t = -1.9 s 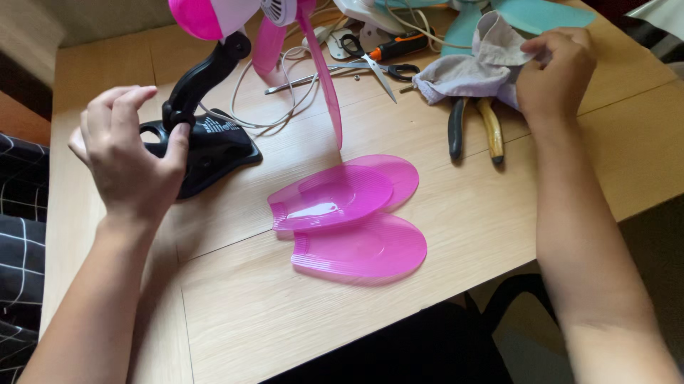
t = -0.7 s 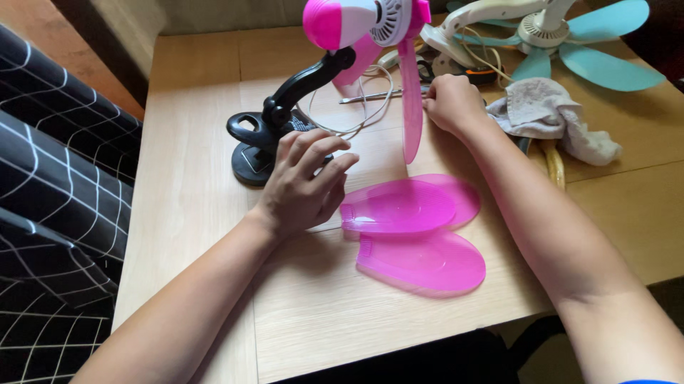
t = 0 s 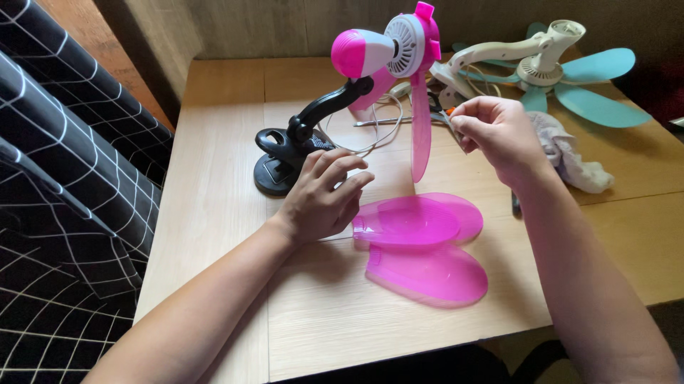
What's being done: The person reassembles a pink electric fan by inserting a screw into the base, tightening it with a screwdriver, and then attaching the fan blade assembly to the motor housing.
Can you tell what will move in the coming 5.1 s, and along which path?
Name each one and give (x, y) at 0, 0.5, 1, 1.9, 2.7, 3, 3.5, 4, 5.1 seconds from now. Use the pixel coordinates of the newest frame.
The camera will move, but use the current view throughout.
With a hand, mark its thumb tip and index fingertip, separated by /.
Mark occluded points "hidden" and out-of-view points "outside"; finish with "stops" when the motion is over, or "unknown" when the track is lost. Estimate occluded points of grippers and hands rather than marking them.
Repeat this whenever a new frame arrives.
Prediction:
pale lavender cloth: (561, 151) (561, 151) (561, 151) (561, 151) (561, 151) (561, 151) (561, 151) (561, 151) (521, 138)
brass screw: (448, 121) hidden hidden (347, 189) (349, 193) (354, 198) (352, 189) (352, 194) (346, 185)
pile of translucent pink fan blades: (422, 247) (422, 247) (422, 247) (446, 230) (454, 203) (448, 199) stops
left hand: (355, 191)/(370, 176) (354, 187)/(363, 171) (358, 190)/(362, 194) (339, 183)/(343, 182) (342, 191)/(347, 188) (346, 200)/(350, 192) (338, 200)/(341, 183) (316, 180)/(320, 154) (341, 181)/(345, 182)
right hand: (455, 122)/(452, 120) (368, 184)/(364, 177) (361, 193)/(359, 186) (371, 248)/(359, 210) (393, 204)/(382, 186) (362, 207)/(359, 193) (362, 200)/(360, 191) (359, 206)/(355, 203) (527, 91)/(540, 86)

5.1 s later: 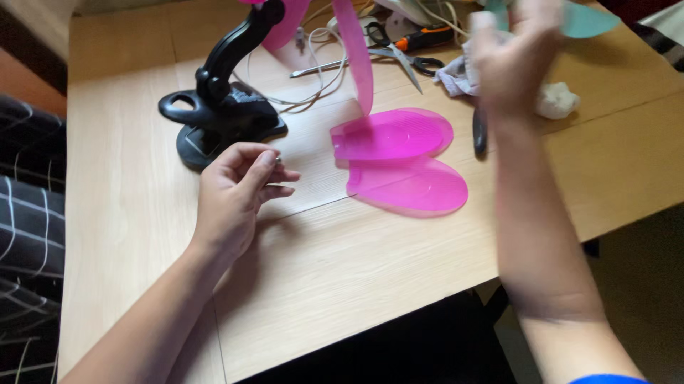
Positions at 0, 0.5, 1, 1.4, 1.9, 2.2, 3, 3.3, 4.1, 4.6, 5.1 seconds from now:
pale lavender cloth: (476, 77) (527, 46) (374, 126) (363, 116) (349, 157) (349, 147) (350, 161) (348, 172) (357, 132) (356, 134) (353, 136)
brass screw: (278, 160) (280, 160) (263, 156) (262, 150) (272, 153) (279, 154) (281, 153) (284, 157) hidden hidden hidden
left hand: (269, 157)/(276, 156) (270, 161)/(275, 152) (280, 163)/(273, 157) (271, 159)/(282, 137) (294, 168)/(296, 164) (272, 157)/(278, 142) (278, 167)/(276, 157) (280, 170)/(278, 162) (277, 165)/(284, 158) (290, 172)/(284, 177) (285, 173)/(280, 170)
right hand: (479, 15)/(495, 7) (492, 43)/(502, 42) (346, 124)/(343, 118) (344, 119)/(333, 110) (316, 175)/(306, 157) (332, 126)/(343, 128) (307, 145)/(310, 146) (304, 170)/(297, 148) (299, 171)/(294, 158) (303, 176)/(299, 165) (306, 175)/(306, 168)

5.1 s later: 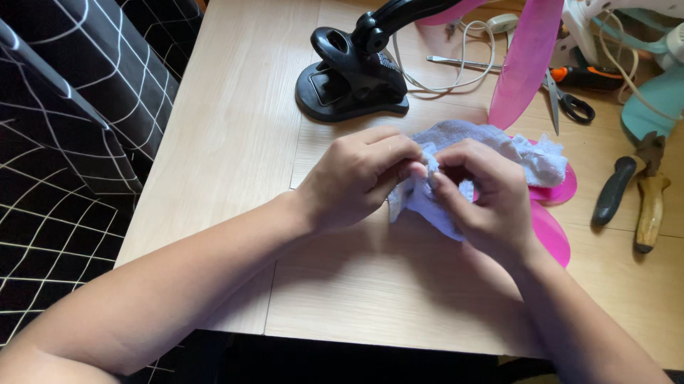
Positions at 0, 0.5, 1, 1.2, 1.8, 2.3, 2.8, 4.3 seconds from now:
pale lavender cloth: (460, 149) (452, 170) (468, 160) (455, 168) (450, 170) (547, 119) (464, 145) (440, 165)
brass screw: hidden (414, 135) (412, 133) (418, 147) (415, 138) (375, 155) (421, 157) hidden
left hand: (423, 170)/(417, 164) (411, 142)/(411, 130) (406, 141)/(421, 128) (407, 145)/(423, 132) (401, 141)/(403, 129) (370, 152)/(375, 137) (404, 151)/(409, 147) (409, 160)/(415, 144)
right hand: (432, 178)/(434, 171) (474, 151)/(479, 137) (500, 133)/(502, 126) (470, 144)/(471, 140) (469, 154)/(469, 149) (611, 107)/(598, 109) (488, 142)/(494, 131) (449, 163)/(446, 136)

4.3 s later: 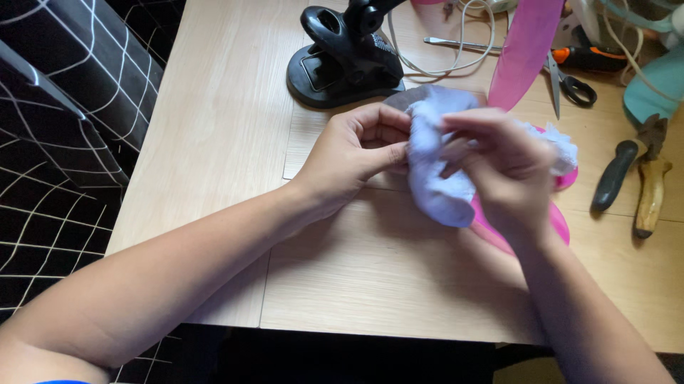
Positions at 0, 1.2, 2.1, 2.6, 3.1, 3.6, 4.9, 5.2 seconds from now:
pale lavender cloth: (440, 151) (467, 129) (552, 107) (448, 137) (471, 139) (589, 74) (656, 113) (656, 113)
brass screw: hidden (387, 108) hidden hidden hidden (382, 172) (382, 172) (395, 168)
small metal nut: (373, 145) (373, 145) hidden hidden hidden (386, 109) (419, 160) (407, 173)
left hand: (408, 147)/(414, 130) (379, 105)/(381, 96) (373, 155)/(368, 151) (410, 151)/(413, 147) (408, 172)/(411, 160) (386, 106)/(385, 99) (397, 139)/(385, 135) (389, 173)/(370, 164)
right hand: (450, 149)/(447, 121) (520, 119)/(518, 115) (618, 102)/(618, 92) (455, 157)/(465, 142) (426, 188)/(433, 167) (606, 107)/(611, 95) (422, 169)/(426, 154) (414, 180)/(417, 161)

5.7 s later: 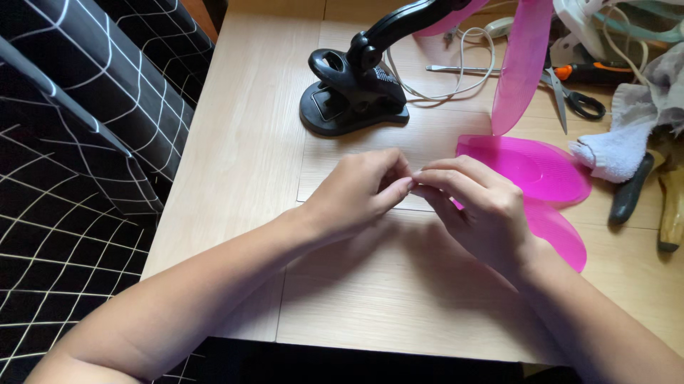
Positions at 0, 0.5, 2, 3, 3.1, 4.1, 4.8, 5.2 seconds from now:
pink clip fan with black base: (417, 17) (417, 17) (436, 20) stops
brass screw: (414, 178) (435, 180) (429, 110) hidden hidden hidden hidden hidden
left hand: (410, 183)/(406, 176) (386, 145)/(382, 133) (368, 73)/(371, 52) (364, 74)/(371, 49) (362, 75)/(375, 48) (358, 76)/(368, 61) stops
right hand: (419, 187)/(422, 177) (433, 184)/(425, 171) (439, 129)/(442, 118) (389, 73)/(398, 81) (398, 60)/(399, 85) (383, 68)/(390, 89) (388, 77)/(400, 73) (386, 80)/(400, 63)

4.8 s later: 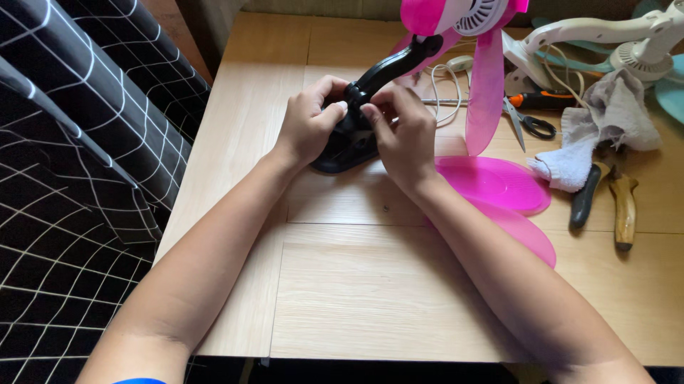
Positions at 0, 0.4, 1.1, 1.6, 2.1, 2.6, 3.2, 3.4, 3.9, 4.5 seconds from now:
pink clip fan with black base: (403, 61) (404, 61) (407, 58) (408, 61) (408, 60) (415, 55) (404, 48) (385, 56) (380, 63) (390, 41)
left hand: (340, 107)/(352, 93) (343, 107)/(353, 92) (353, 114)/(361, 91) (361, 142)/(358, 96) (364, 138)/(359, 93) (376, 123)/(378, 97) (366, 110)/(383, 110) (363, 106)/(376, 113) (358, 99)/(375, 109) (366, 102)/(365, 92)
right hand: (366, 106)/(376, 102) (366, 108)/(377, 94) (368, 108)/(375, 109) (374, 107)/(377, 105) (384, 110)/(385, 99) (432, 37)/outside (411, 49)/(438, 15) (394, 77)/(387, 65) (379, 92)/(373, 84) (375, 91)/(379, 75)

